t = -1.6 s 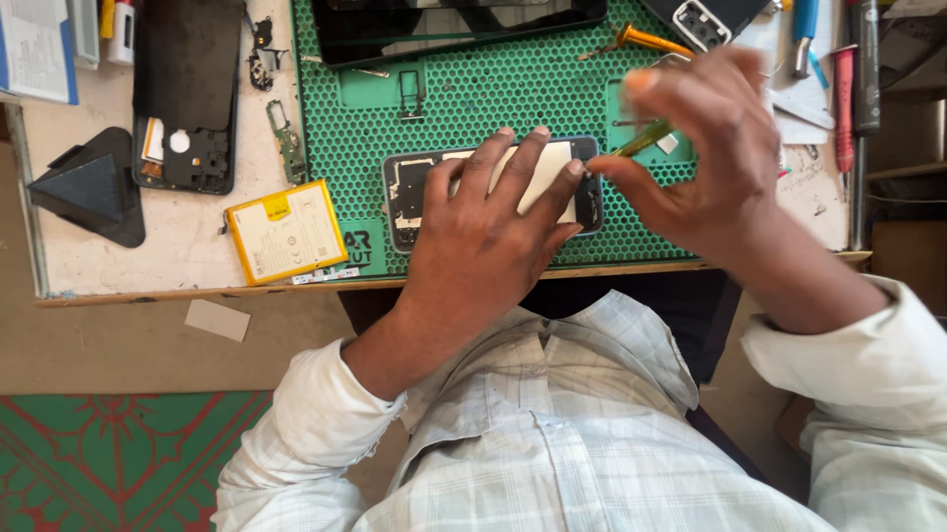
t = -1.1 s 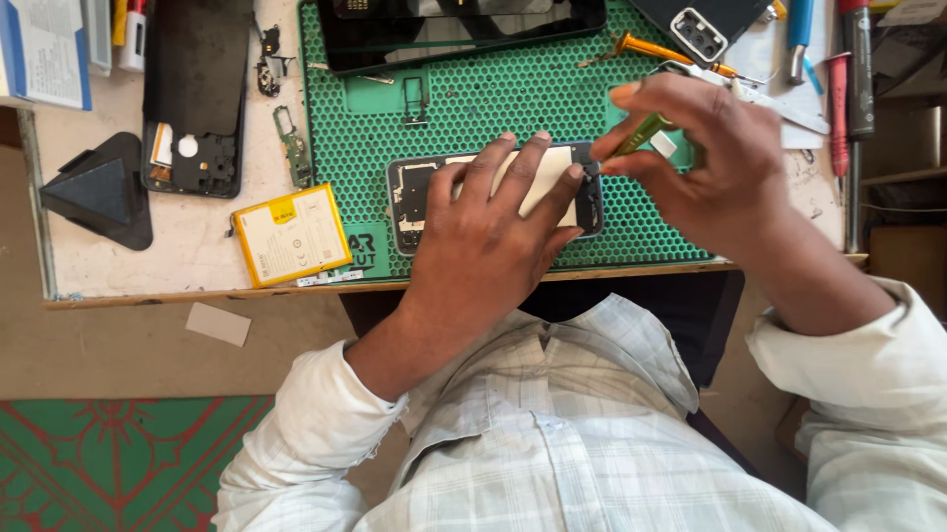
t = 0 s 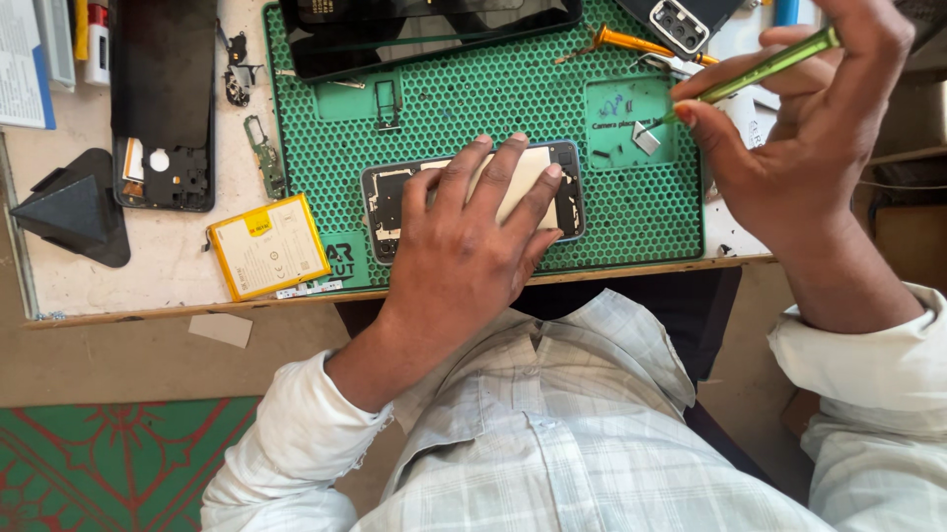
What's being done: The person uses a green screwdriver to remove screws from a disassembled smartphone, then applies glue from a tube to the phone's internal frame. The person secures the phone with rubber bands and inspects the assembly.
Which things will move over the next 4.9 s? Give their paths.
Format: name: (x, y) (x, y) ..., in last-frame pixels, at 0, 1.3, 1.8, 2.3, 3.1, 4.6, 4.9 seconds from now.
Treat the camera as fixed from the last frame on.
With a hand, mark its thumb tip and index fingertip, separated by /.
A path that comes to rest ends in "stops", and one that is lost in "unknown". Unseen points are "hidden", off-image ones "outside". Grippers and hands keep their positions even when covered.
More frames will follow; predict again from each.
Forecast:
green screwdriver: (752, 75) (836, 91) (844, 97) (832, 57) (623, 103) stops
opened smartphone: (473, 201) (491, 212) (491, 212) (491, 212) (455, 203) (467, 248) (469, 247)
left hand: (555, 232)/(553, 171) (601, 136)/(589, 112) (619, 92)/(601, 87) (483, 67)/(470, 39) (437, 264)/(397, 163) (488, 245)/(471, 216) (494, 245)/(478, 220)
right hand: (691, 117)/(811, 18) (755, 112)/(908, 34) (758, 122)/(916, 49) (769, 113)/(851, 26) (538, 255)/(514, 162) (520, 226)/(531, 191) (518, 222)/(535, 193)

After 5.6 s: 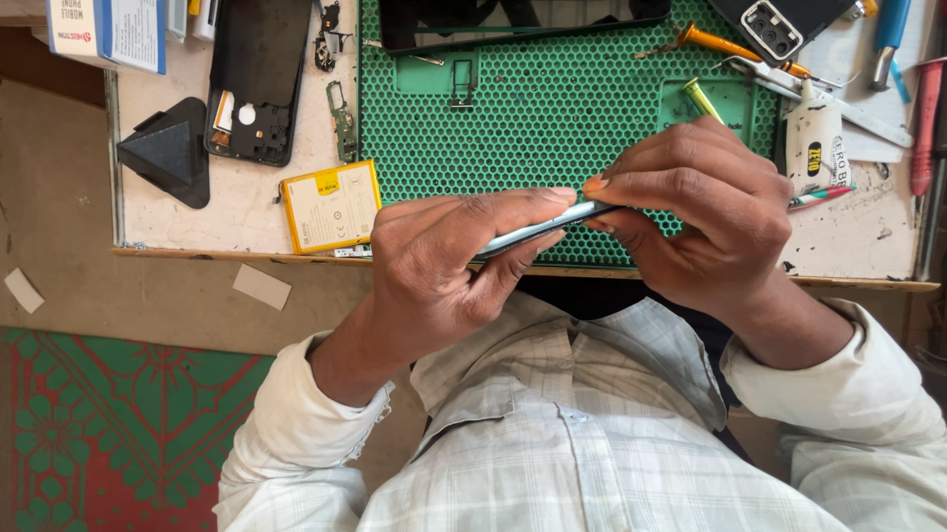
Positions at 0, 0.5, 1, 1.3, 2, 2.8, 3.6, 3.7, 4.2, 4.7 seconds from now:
opened smartphone: (556, 222) (566, 170) (557, 170) (554, 175) (552, 166) stops
white glue tube: (817, 148) (817, 148) (817, 148) (817, 148) (840, 140) (682, 213) (534, 145) (508, 152) (495, 181) (559, 102)
left hand: (558, 231)/(552, 199) (539, 212)/(539, 199) (542, 253)/(530, 200) (549, 277)/(527, 208) (592, 258)/(547, 194) (643, 227)/(629, 197) (598, 266)/(606, 211) (589, 251)/(598, 201) (592, 242)/(597, 208) (586, 258)/(546, 208)
right hand: (578, 214)/(599, 183) (605, 176)/(617, 171) (596, 208)/(577, 191) (641, 238)/(598, 211) (825, 210)/(847, 155) (713, 215)/(689, 183) (561, 137)/(547, 112) (544, 139)/(517, 128) (543, 169)/(513, 154) (587, 123)/(574, 74)

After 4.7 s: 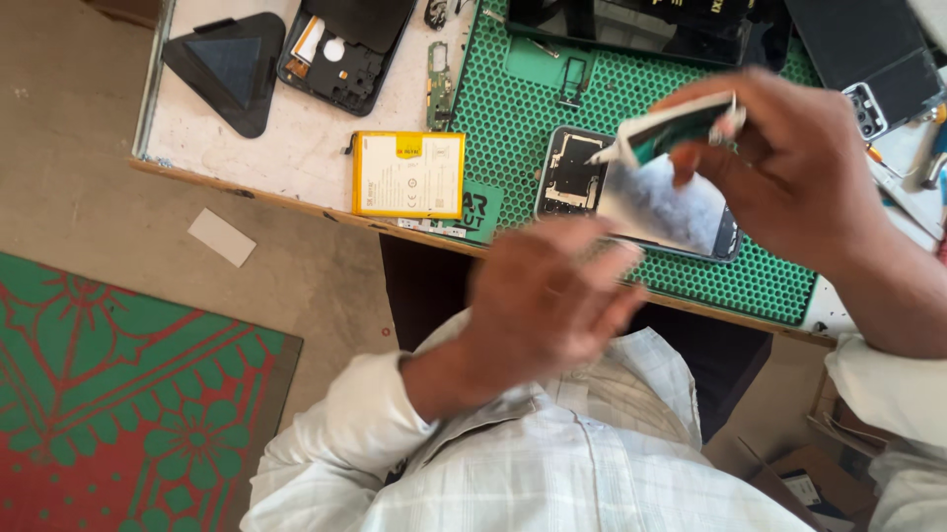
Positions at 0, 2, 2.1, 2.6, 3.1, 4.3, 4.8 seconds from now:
white glue tube: (673, 130) (821, 117) (792, 97) (591, 146) (577, 164) (580, 121) (591, 89)
left hand: (653, 282)/(632, 227) outside outside (631, 300)/(627, 228) (609, 261)/(628, 222) stops
right hand: (674, 156)/(671, 106) (821, 137)/(849, 110) (792, 117)/(802, 82) (625, 137)/(580, 128) (601, 152)/(565, 147) (610, 109)/(578, 99) (630, 70)/(596, 64)

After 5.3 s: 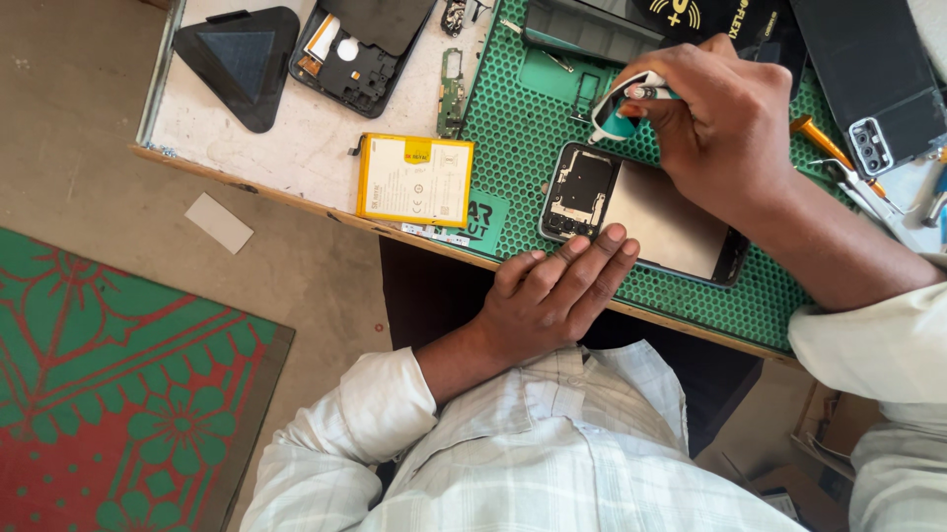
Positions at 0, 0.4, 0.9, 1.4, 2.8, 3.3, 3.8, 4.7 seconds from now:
white glue tube: (623, 108) (657, 122) (689, 143) (714, 158) (733, 184) (750, 190) (786, 204) (792, 251)
left hand: (608, 276)/(631, 242) (605, 276)/(629, 241) (604, 273)/(626, 242) (608, 294)/(626, 247) (639, 318)/(656, 239) (636, 303)/(671, 258) (629, 296)/(671, 256) (635, 290)/(676, 253)
right hand: (674, 86)/(630, 77) (707, 113)/(663, 95) (740, 133)/(699, 114) (756, 150)/(721, 133) (735, 184)/(746, 168) (775, 203)/(761, 179) (828, 209)/(803, 191) (838, 265)/(815, 232)

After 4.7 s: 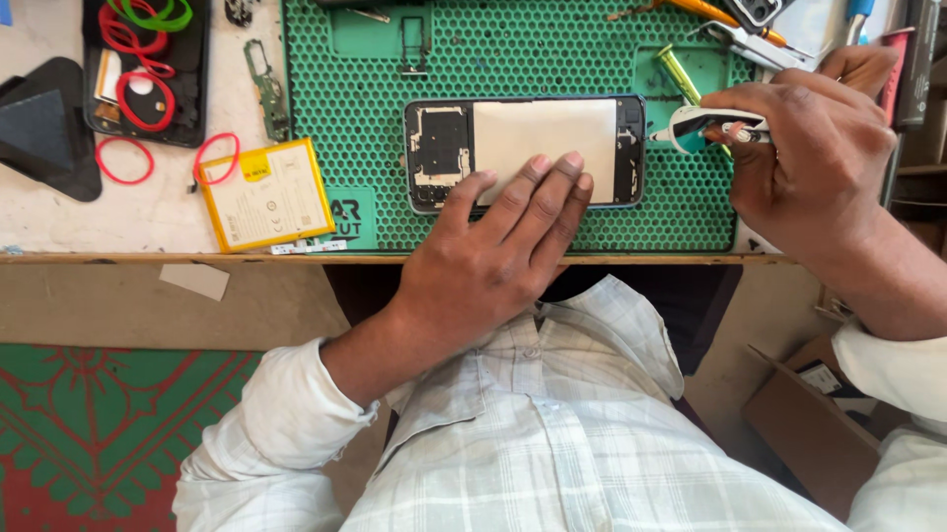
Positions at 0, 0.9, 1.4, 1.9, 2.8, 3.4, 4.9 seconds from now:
white glue tube: (710, 129) (711, 196) (522, 164) (431, 196) (474, 207) (526, 211) (694, 208)
left hand: (548, 226)/(576, 174) (553, 229)/(578, 177) (463, 228)/(409, 184) (440, 225)/(397, 184) (443, 217)/(399, 177) (441, 215)/(401, 178) (435, 221)/(402, 194)
right hand: (764, 128)/(725, 100) (737, 181)/(730, 161) (564, 156)/(569, 128) (480, 186)/(476, 160) (571, 191)/(507, 176) (617, 200)/(565, 175) (724, 193)/(717, 186)

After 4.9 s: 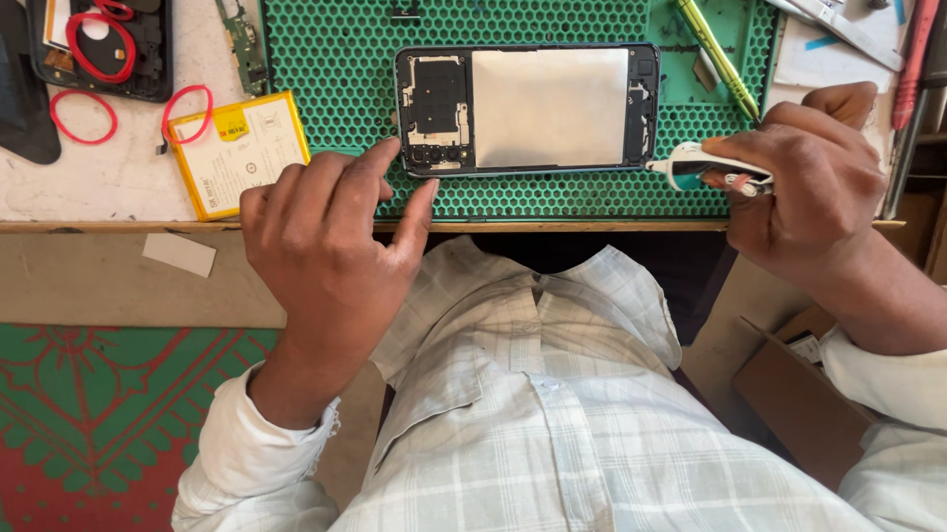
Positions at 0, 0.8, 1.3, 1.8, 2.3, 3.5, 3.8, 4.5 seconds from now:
white glue tube: (710, 167) (778, 95) (744, 138) stops
phone back cover, light blue outside and black inside: outside outside outside outside outside (532, 101) stops
left hand: (427, 185)/(391, 154) (427, 189)/(393, 146) (424, 193)/(388, 144) (501, 162)/(441, 62) outside (427, 190)/(402, 49) (424, 188)/(402, 49) (423, 169)/(416, 42)
right hand: (735, 154)/(730, 146) (731, 157)/(775, 78) outside outside (600, 95)/outside (505, 193)/(458, 101) (505, 193)/(457, 112) (505, 175)/(465, 111)

